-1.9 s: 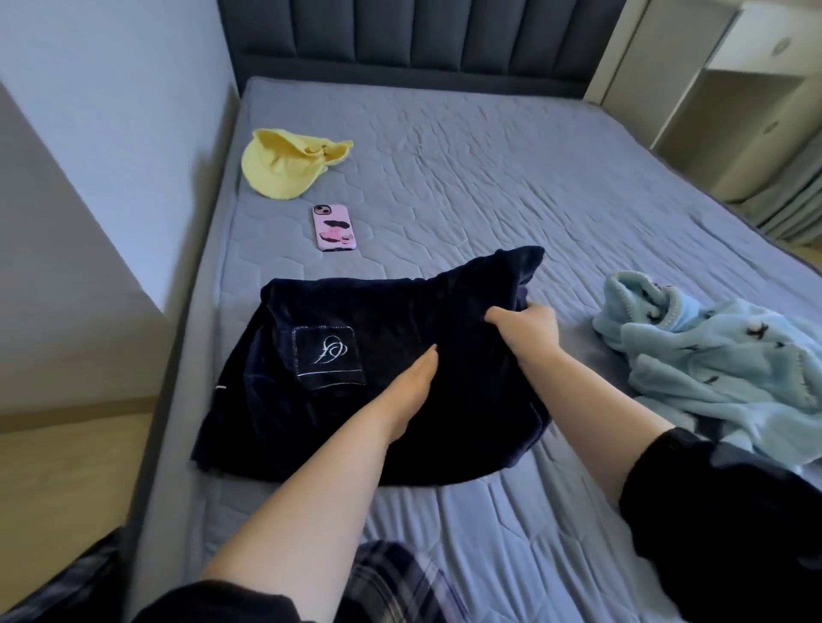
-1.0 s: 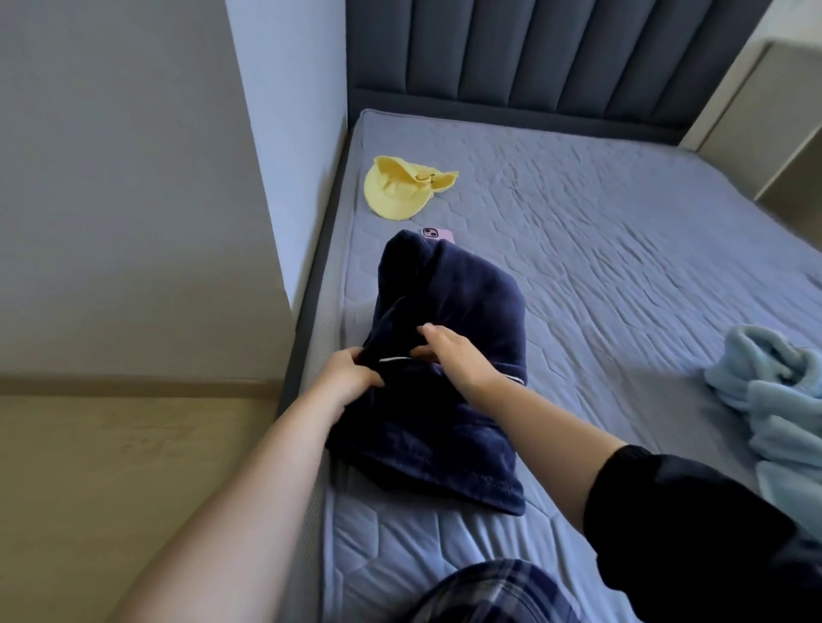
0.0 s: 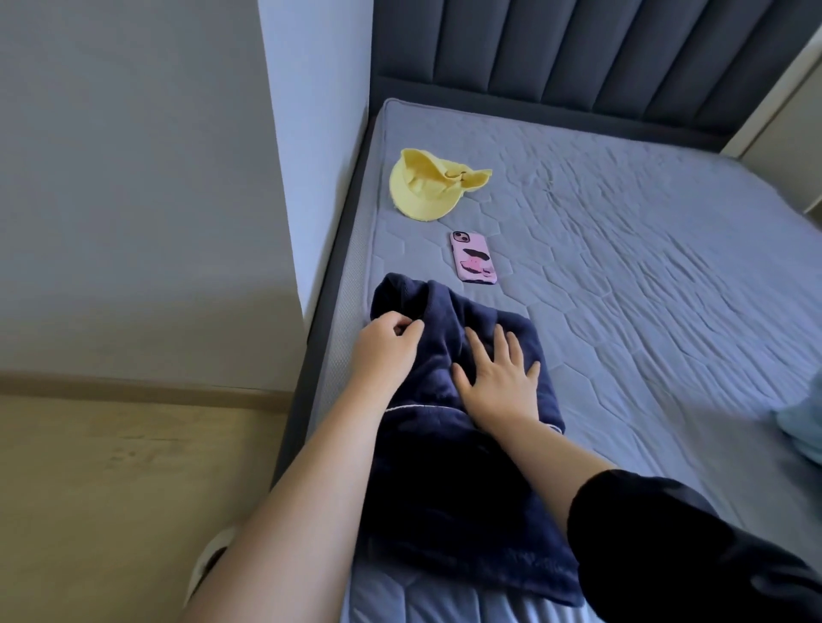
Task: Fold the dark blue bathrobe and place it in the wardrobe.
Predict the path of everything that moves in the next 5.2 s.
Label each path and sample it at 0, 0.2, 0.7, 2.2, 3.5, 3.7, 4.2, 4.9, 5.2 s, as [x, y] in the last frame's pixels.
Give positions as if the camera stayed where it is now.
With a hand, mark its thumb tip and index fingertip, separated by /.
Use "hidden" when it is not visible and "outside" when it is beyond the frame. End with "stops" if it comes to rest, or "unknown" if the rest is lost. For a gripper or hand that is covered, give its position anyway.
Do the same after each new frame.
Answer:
dark blue bathrobe: [450, 434] [451, 432] [439, 434] [473, 442] [472, 424] [470, 425] [459, 414] [453, 391] [462, 395]
left hand: [419, 320]/[418, 324] [371, 315]/[379, 321] [404, 284]/[394, 309] [461, 378]/[457, 341] [546, 514]/[552, 490] [517, 500]/[540, 503] [566, 582]/[553, 458] [524, 442]/[538, 387] [531, 484]/[535, 401]
right hand: [452, 361]/[468, 324] [462, 366]/[477, 326] [450, 373]/[465, 330] [498, 359]/[496, 330] [611, 455]/[596, 438] [562, 388]/[539, 384] [544, 393]/[524, 380] [573, 434]/[560, 430] [598, 476]/[606, 482]

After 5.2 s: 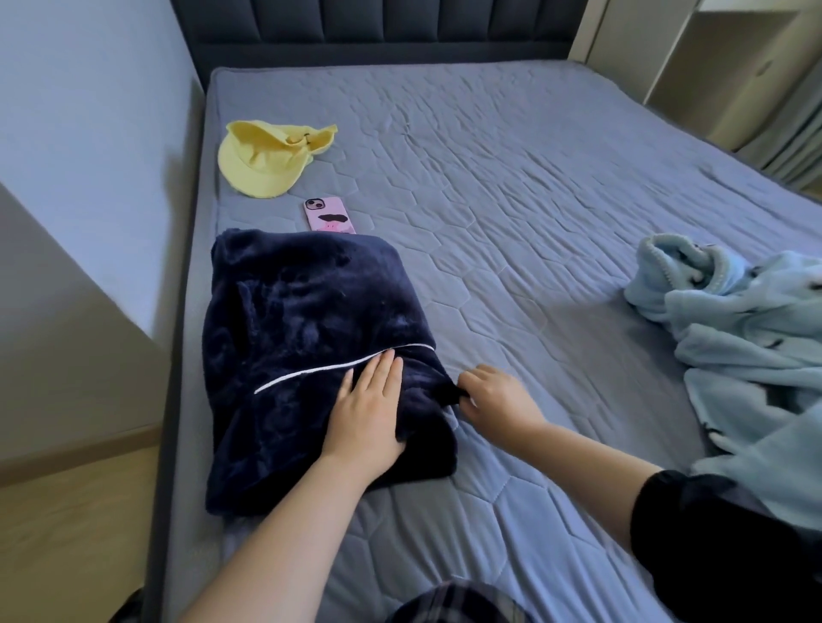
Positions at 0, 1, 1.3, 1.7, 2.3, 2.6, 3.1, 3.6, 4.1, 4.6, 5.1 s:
dark blue bathrobe: [324, 366] [334, 378] [334, 374] [342, 360] [510, 130] [409, 36] hidden hidden hidden hidden hidden
left hand: [411, 425]/[395, 348] [348, 368]/[327, 323] [346, 360]/[328, 319] [344, 329]/[322, 284] [287, 93]/[358, 120] [80, 36]/[258, 65] unknown
right hand: [467, 398]/[473, 400] [382, 341]/[379, 359] [367, 337]/[367, 356] [381, 311]/[386, 320] outside outside unknown

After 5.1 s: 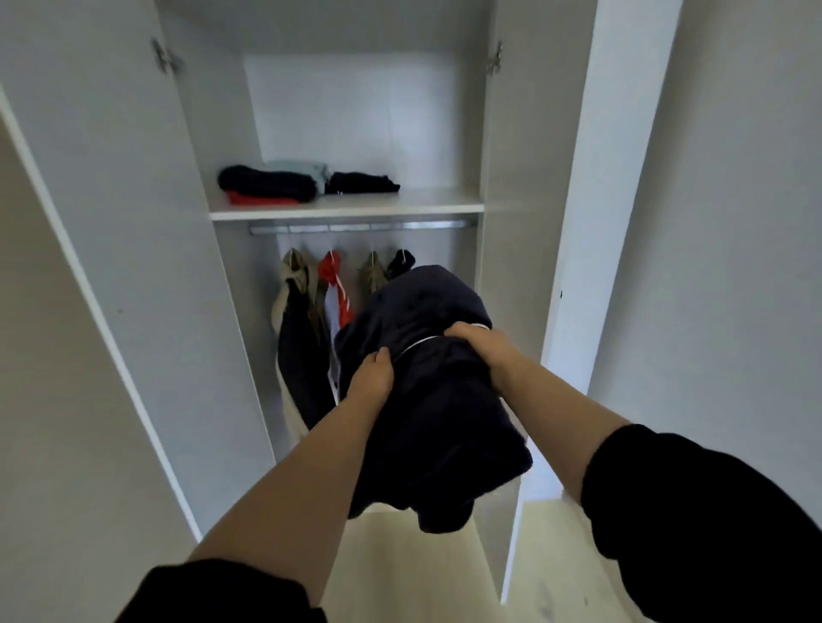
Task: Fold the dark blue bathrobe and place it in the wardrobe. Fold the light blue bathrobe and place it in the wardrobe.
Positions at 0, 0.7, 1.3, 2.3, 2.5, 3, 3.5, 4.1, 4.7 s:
dark blue bathrobe: [430, 396] [393, 188] [360, 149] [365, 176] [364, 183] [360, 180] [341, 175] hidden hidden
left hand: [380, 345]/[375, 352] [369, 162]/[362, 158] [356, 142]/[357, 149] [360, 161]/[358, 159] [360, 167]/[359, 166] [361, 165]/[360, 164] [403, 167]/[408, 146] [614, 276]/[644, 234] unknown
right hand: [440, 330]/[446, 334] [414, 157]/[418, 159] [375, 156]/[372, 162] [387, 148]/[391, 142] [374, 163]/[379, 171] [383, 160]/[385, 169] [426, 171]/[432, 155] [670, 279]/[714, 229] unknown

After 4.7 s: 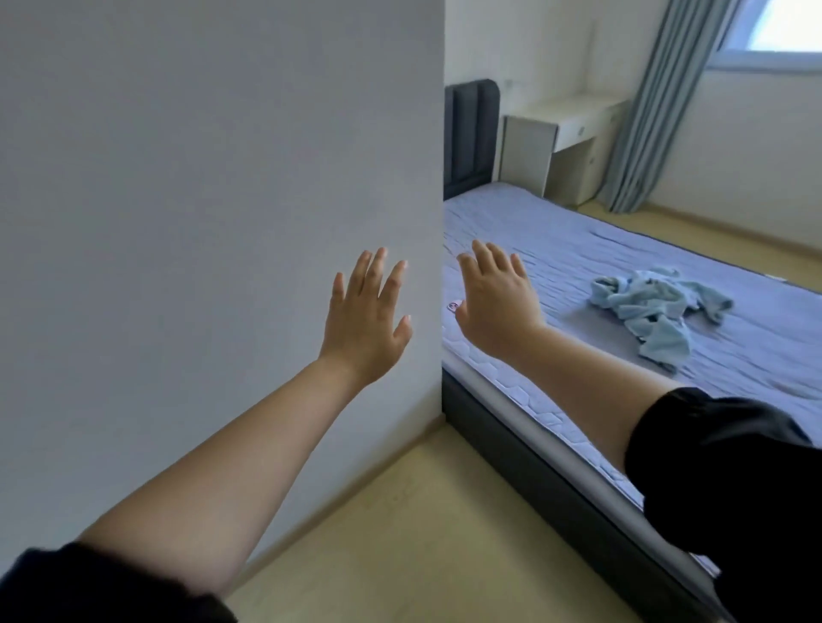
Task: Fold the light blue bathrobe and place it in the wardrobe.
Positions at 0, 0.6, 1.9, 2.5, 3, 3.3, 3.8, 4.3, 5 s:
light blue patterned bathrobe: [655, 306] [655, 306] [647, 323] [626, 311] [639, 306] [643, 296] [651, 302] [628, 341] [648, 327]
left hand: [407, 312]/[399, 259] [585, 327]/[581, 302] [593, 396]/[587, 363] [588, 374]/[583, 365] [617, 369]/[617, 371] [613, 368]/[616, 359] [593, 355]/[602, 357] [587, 353]/[578, 347] [612, 382]/[614, 370]
right hand: [460, 298]/[464, 252] [625, 336]/[635, 325] [636, 359]/[642, 357] [612, 392]/[616, 390] [628, 421]/[634, 418] [644, 374]/[643, 354] [638, 393]/[644, 399] [673, 400]/[689, 407] [662, 348]/[654, 355]

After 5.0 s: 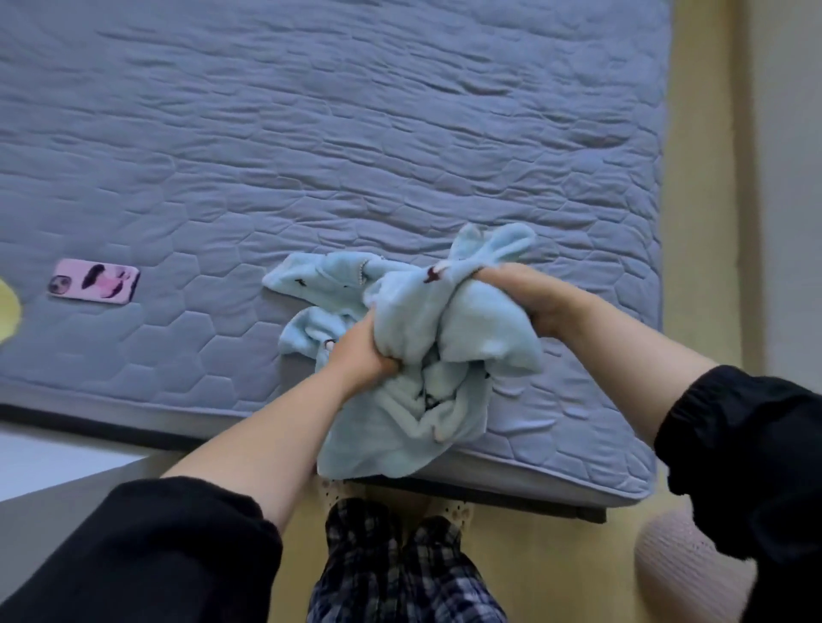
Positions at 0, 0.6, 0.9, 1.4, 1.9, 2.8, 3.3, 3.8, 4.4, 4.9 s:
light blue patterned bathrobe: [417, 347] [443, 333] [438, 338] [422, 345] [391, 337] [463, 340] [754, 158] hidden hidden hidden
left hand: [401, 361]/[393, 314] [409, 377]/[415, 326] [406, 364]/[422, 340] [306, 326]/[304, 326] [291, 312]/[286, 336] [463, 271]/[451, 264] unknown
right hand: [456, 274]/[446, 289] [511, 351]/[510, 318] [454, 371]/[448, 330] [443, 352]/[439, 348] [430, 364]/[408, 310] [520, 195]/[511, 174] unknown

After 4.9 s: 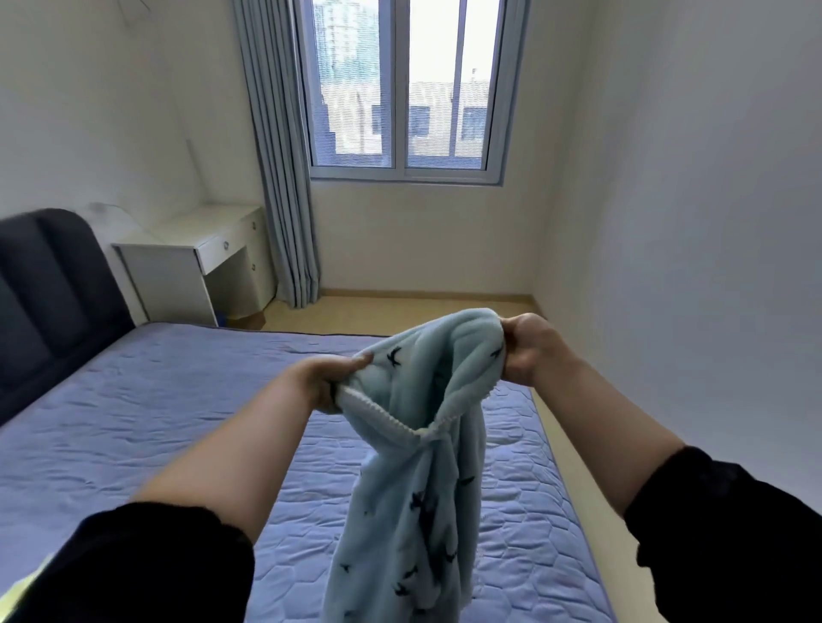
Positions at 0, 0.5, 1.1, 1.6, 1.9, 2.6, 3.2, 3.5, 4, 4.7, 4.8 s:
light blue patterned bathrobe: [417, 462] [458, 436] [452, 455] [451, 473] [449, 488] [393, 483] [402, 421] [401, 474] [407, 479] [416, 448] [418, 471]
left hand: [377, 351]/[378, 385] [409, 376]/[402, 408] [401, 340]/[396, 339] [418, 376]/[423, 379] [439, 364]/[441, 371] [351, 352]/[354, 351] [352, 285]/[366, 276] [359, 354]/[363, 352] [355, 356]/[349, 352] [339, 401]/[310, 416] [338, 423]/[307, 426]
right hand: [485, 326]/[454, 332] [514, 304]/[515, 292] [513, 304]/[500, 295] [523, 325]/[505, 316] [530, 358]/[526, 360] [470, 351]/[469, 347] [466, 291]/[455, 288] [463, 337]/[452, 333] [460, 330]/[471, 340] [466, 378]/[494, 378] [478, 394]/[508, 385]

